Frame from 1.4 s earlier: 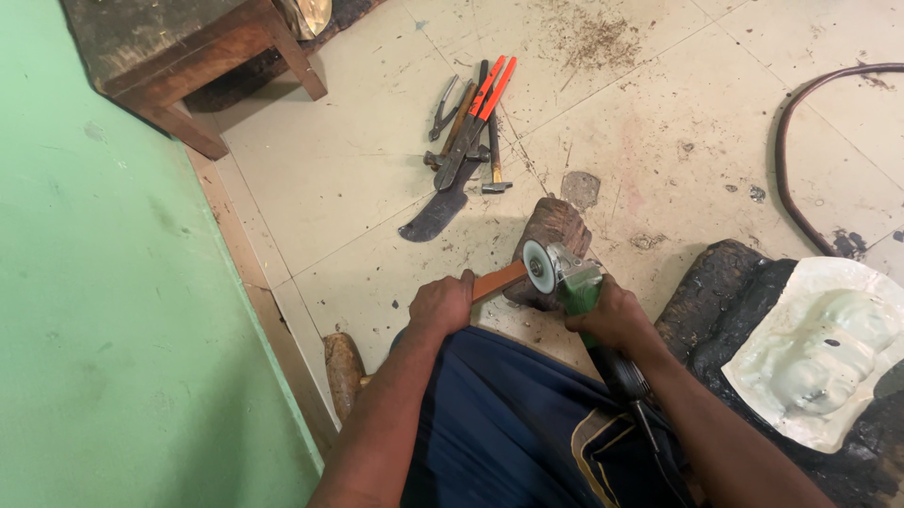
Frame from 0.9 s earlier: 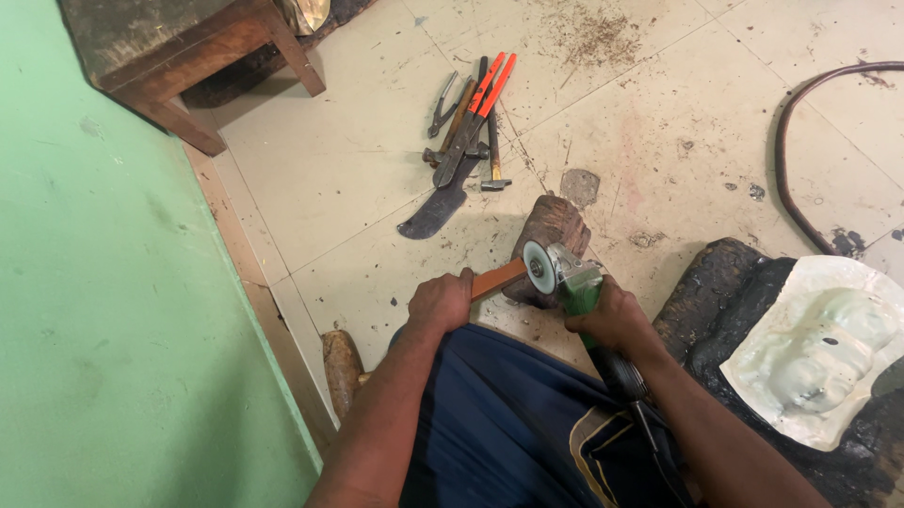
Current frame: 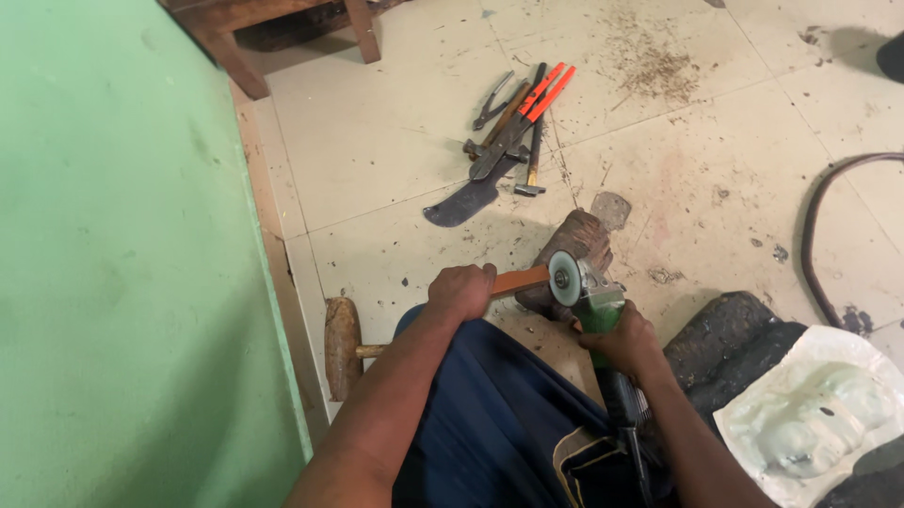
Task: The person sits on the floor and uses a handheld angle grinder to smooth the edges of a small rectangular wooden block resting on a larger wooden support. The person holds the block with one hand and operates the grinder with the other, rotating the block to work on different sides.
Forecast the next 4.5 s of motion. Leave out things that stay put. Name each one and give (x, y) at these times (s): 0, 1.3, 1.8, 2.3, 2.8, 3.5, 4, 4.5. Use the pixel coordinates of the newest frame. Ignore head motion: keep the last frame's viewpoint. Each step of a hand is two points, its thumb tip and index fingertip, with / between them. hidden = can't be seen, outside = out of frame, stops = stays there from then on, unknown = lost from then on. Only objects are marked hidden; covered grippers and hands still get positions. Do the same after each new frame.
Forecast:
green angle grinder: (607, 344) (604, 340) (604, 339) (604, 339) (603, 340) (637, 349) (639, 357) (705, 360)
long rectangular wooden block: (508, 282) (507, 282) (507, 282) (508, 282) (508, 281) (516, 279) (512, 272) (511, 251)
white-green cutting disc: (564, 278) (564, 276) (562, 275) (563, 276) (563, 278) (602, 272) (611, 277) (710, 277)
small metal lock nut: (562, 278) (561, 276) (560, 275) (560, 277) (560, 279) (599, 272) (608, 276) (706, 276)
left hand: (483, 280)/(484, 281) (479, 286)/(483, 283) (474, 292)/(481, 285) (474, 290)/(482, 283) (472, 293)/(481, 285) (494, 301)/(492, 279) (495, 283)/(488, 282) (466, 300)/(466, 269)
right hand: (580, 339)/(617, 309) (580, 337)/(616, 310) (578, 336)/(615, 310) (578, 337)/(614, 312) (579, 340)/(613, 313) (617, 341)/(642, 314) (620, 350)/(633, 330) (687, 351)/(694, 338)

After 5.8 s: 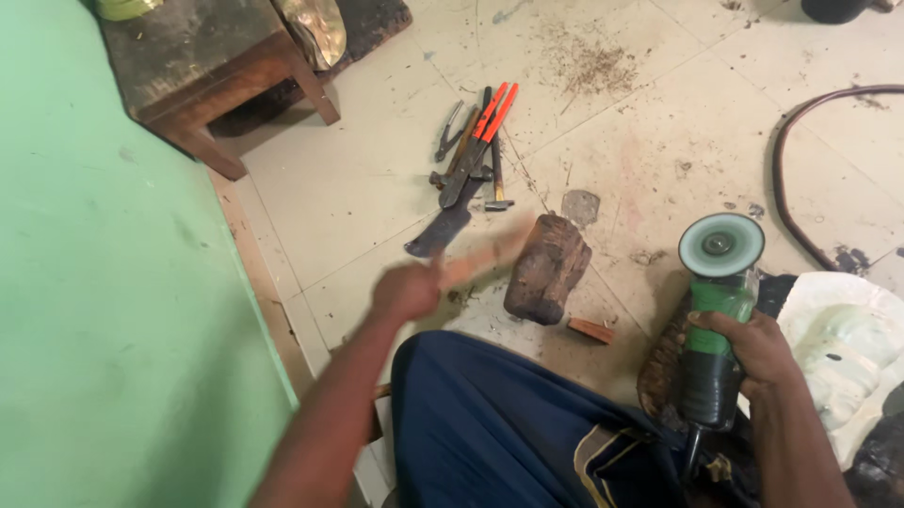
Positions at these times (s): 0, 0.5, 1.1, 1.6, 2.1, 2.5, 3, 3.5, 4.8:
green angle grinder: (716, 336) (720, 339) (740, 348) (726, 338) (714, 331) (720, 339) (719, 340) (806, 420) (800, 468)
long rectangular wooden block: (472, 264) (451, 283) (461, 262) (446, 271) (459, 298) (459, 274) (512, 340) (512, 327) (530, 356)
white-green cutting disc: (720, 244) (723, 250) (748, 255) (731, 245) (717, 241) (724, 246) (735, 241) (849, 314) (844, 356)
small metal lock nut: (718, 244) (721, 248) (745, 254) (726, 243) (714, 239) (723, 243) (733, 238) (860, 310) (851, 352)
left hand: (427, 287)/(435, 246) (429, 289)/(433, 262) (420, 274)/(424, 236) (403, 288)/(409, 248) (435, 297)/(435, 278) (449, 287)/(449, 265) (519, 369)/(527, 306) (501, 314)/(507, 286) (522, 360)/(510, 322)
right hand: (700, 322)/(700, 311) (704, 324)/(704, 311) (717, 327)/(718, 315) (708, 327)/(710, 313) (701, 325)/(700, 315) (705, 322)/(703, 315) (708, 318)/(697, 317) (792, 392)/(768, 393) (786, 449)/(765, 424)

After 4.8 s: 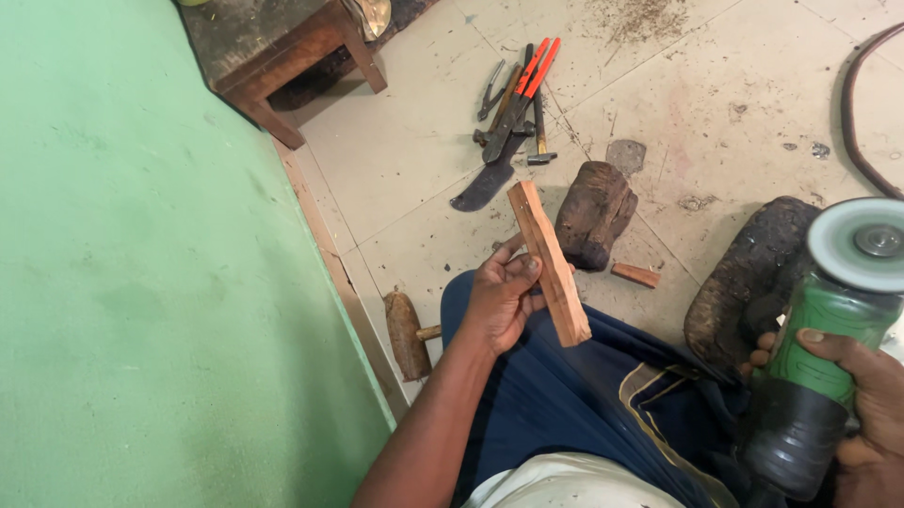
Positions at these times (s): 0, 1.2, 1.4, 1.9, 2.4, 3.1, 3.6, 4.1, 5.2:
green angle grinder: (822, 360) (826, 371) (830, 372) (826, 368) (826, 373) (855, 339) (853, 320) (854, 318) (792, 347)
long rectangular wooden block: (548, 262) (567, 271) (569, 271) (572, 281) (560, 282) (617, 198) (600, 181) (607, 178) (566, 205)
white-green cutting disc: (872, 244) (879, 250) (884, 252) (881, 252) (876, 256) outside outside outside outside
small metal lock nut: (879, 240) (885, 247) (891, 249) (885, 249) (882, 251) outside outside outside outside
left hand: (539, 261)/(531, 236) (550, 259)/(555, 221) (554, 258)/(559, 216) (553, 264)/(576, 224) (541, 268)/(565, 237) (589, 230)/(589, 201) (581, 202)/(583, 172) (577, 217)/(564, 162) (761, 458)/(752, 414)
right hand: (806, 339)/(789, 325) (810, 349)/(791, 333) (815, 350)/(793, 338) (805, 350)/(791, 334) (808, 355)/(790, 339) (838, 316)/(818, 312) (846, 304)/(819, 292) (851, 293)/(813, 285) (800, 335)/(761, 305)

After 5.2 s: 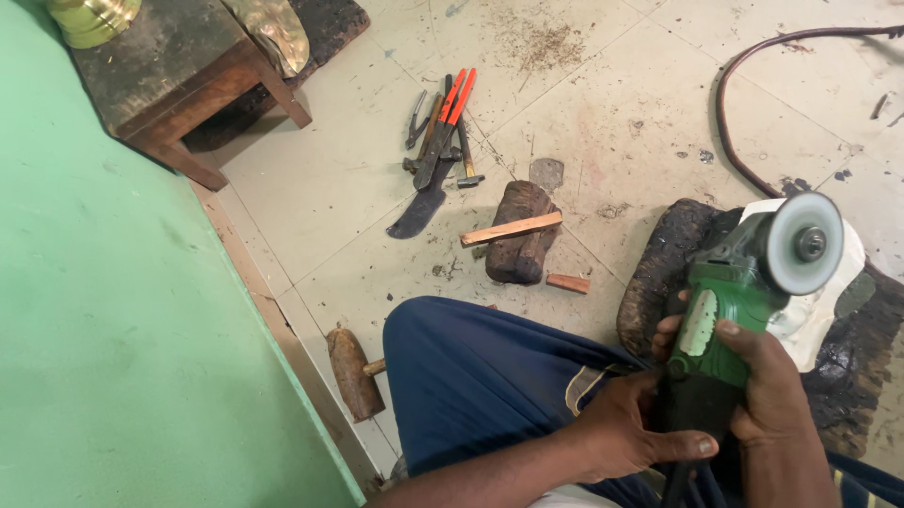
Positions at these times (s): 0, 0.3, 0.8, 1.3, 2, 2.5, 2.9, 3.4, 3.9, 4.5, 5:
green angle grinder: (716, 336) (688, 336) (706, 378) (659, 382) (663, 385) (663, 387) (660, 385) (659, 383) (657, 380) (650, 385) (640, 388)
white-green cutting disc: (805, 244) (761, 251) (764, 290) (680, 308) (680, 306) (679, 305) (676, 305) (674, 303) (670, 299) (663, 302) (635, 305)
small metal lock nut: (811, 243) (767, 251) (773, 290) (684, 308) (683, 305) (681, 304) (678, 305) (677, 301) (674, 298) (666, 301) (636, 305)
left hand: (706, 443)/(693, 402) (688, 450)/(670, 395) (638, 418)/(617, 343) (644, 403)/(643, 356) (649, 396)/(624, 335) (651, 397)/(637, 350) (650, 396)/(621, 336) (645, 393)/(607, 322) (643, 389)/(605, 318) (647, 386)/(612, 311) (646, 366)/(633, 323)
right hand: (721, 324)/(686, 301) (660, 351)/(668, 324) (677, 416)/(682, 380) (634, 423)/(653, 368) (632, 419)/(654, 368) (632, 419)/(651, 371) (629, 414)/(650, 375) (627, 412)/(647, 377) (629, 413)/(647, 373) (622, 414)/(639, 379) (606, 416)/(660, 355)

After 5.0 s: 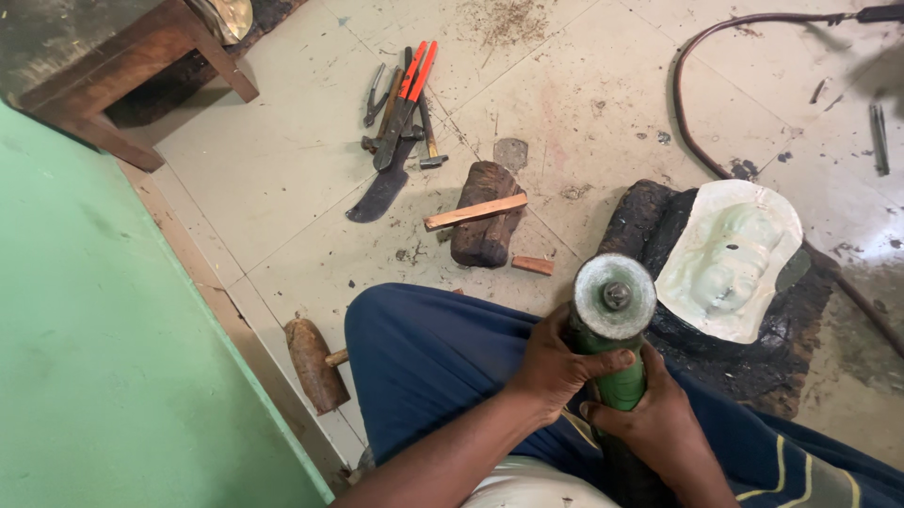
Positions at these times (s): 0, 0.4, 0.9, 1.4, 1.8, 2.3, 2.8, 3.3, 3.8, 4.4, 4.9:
green angle grinder: (619, 378) (627, 389) (633, 392) (629, 393) (627, 396) (629, 401) (622, 394) (620, 391) (619, 391) (556, 365) (459, 371)
white-green cutting disc: (614, 295) (638, 298) (659, 294) (659, 284) (650, 289) (639, 295) (611, 303) (610, 300) (610, 303) (654, 332) (675, 347)
small metal lock nut: (616, 295) (639, 299) hidden hidden hidden (639, 297) (612, 305) (615, 302) (712, 305) hidden hidden
left hand: (629, 358)/(614, 314) (647, 359)/(623, 313) (656, 360)/(619, 311) (657, 358)/(618, 299) (653, 354)/(615, 307) (633, 355)/(625, 316) (620, 363)/(614, 321) (620, 359)/(614, 319) (620, 361)/(614, 318) (524, 340)/(507, 316) unknown
right hand: (585, 406)/(635, 343) (673, 298)/(716, 254) (633, 287)/(665, 258) (627, 282)/(661, 251) (639, 253)/(633, 252) (597, 391)/(579, 365) (617, 320)/(629, 308) (608, 322)/(628, 302) (684, 300)/(669, 285) outside (704, 340)/(701, 348)

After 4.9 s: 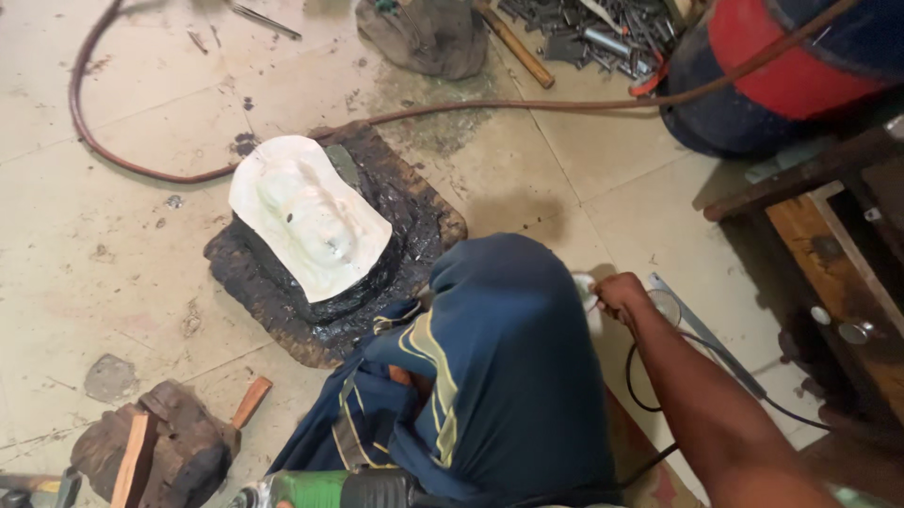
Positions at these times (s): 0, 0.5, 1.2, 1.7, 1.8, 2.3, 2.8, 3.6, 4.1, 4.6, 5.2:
green angle grinder: (354, 446) (281, 490) (446, 433) (415, 455) (414, 455) (413, 431) (407, 438) stops
white-green cutting disc: (586, 295) (608, 241) hidden hidden hidden hidden hidden hidden hidden hidden hidden
brown mesh-textured grinding disc: (661, 309) (641, 320) (526, 365) (331, 394) (331, 395) (313, 383) (288, 404) (293, 399) stops
small metal lock nut: hidden hidden hidden hidden hidden (436, 325) (335, 356) (340, 367) (336, 365) (337, 362) (345, 356)
right hand: (600, 281)/(601, 289) (625, 330)/(660, 332) (538, 392)/(545, 370) (395, 368)/(408, 362) (394, 367)/(408, 359) (418, 333)/(416, 297) (341, 358)/(322, 360) (347, 378)/(336, 367) (347, 378)/(337, 361) (341, 386)/(344, 354) (352, 373)/(355, 348)

